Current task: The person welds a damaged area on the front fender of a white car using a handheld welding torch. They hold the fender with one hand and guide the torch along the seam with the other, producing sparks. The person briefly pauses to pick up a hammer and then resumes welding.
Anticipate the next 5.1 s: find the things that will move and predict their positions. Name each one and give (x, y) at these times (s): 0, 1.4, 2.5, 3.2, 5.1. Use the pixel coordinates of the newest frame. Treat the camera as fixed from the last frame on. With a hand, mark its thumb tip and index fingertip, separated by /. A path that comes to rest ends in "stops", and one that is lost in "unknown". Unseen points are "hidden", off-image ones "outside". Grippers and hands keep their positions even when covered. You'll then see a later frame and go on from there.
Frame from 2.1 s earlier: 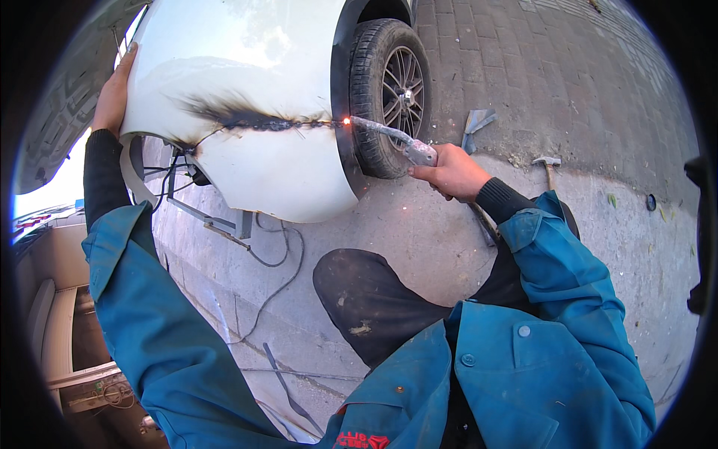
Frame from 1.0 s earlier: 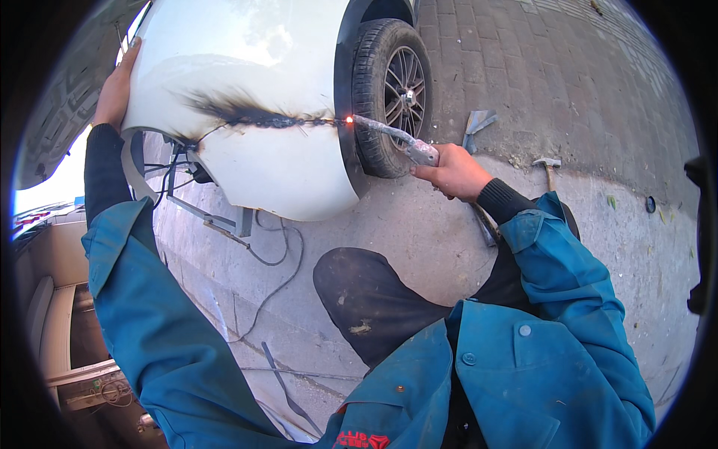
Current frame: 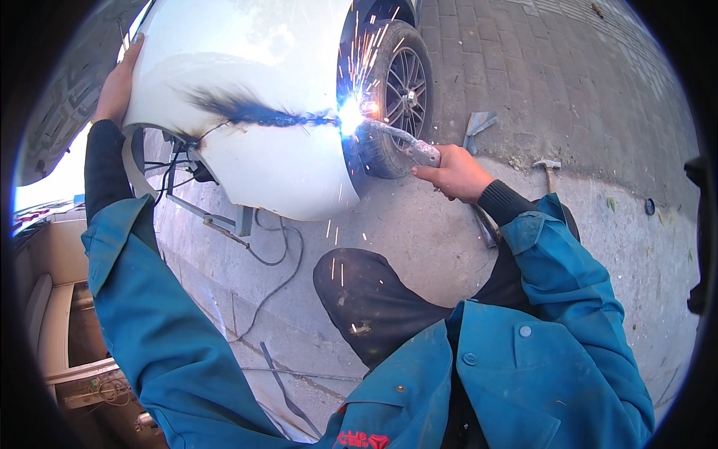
right hand: (415, 172)/(423, 173) (417, 172)/(430, 178) (414, 180)/(431, 188) (417, 179)/(434, 176) (525, 250)/(529, 249)

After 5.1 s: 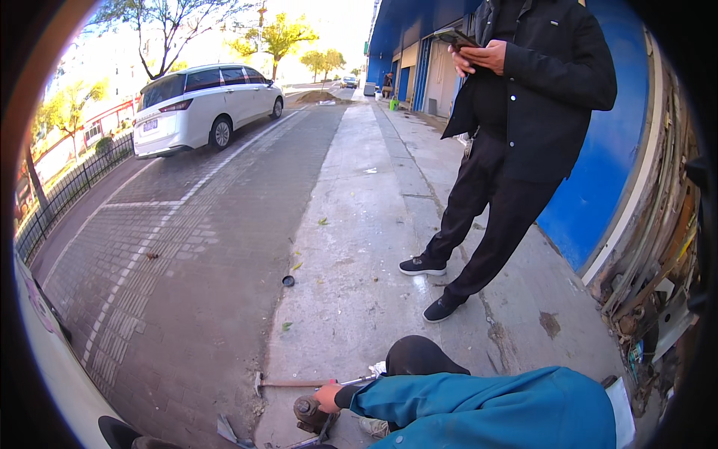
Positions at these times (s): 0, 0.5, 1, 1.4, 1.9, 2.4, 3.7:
wooden-handled hammer: (297, 383) (297, 383) (301, 382) (298, 380) (260, 370) outside outside
right hand: (322, 410)/(322, 405) (333, 417)/(334, 413) (336, 382)/(338, 379) (334, 380)/(329, 375) (288, 387)/(294, 387) outside outside

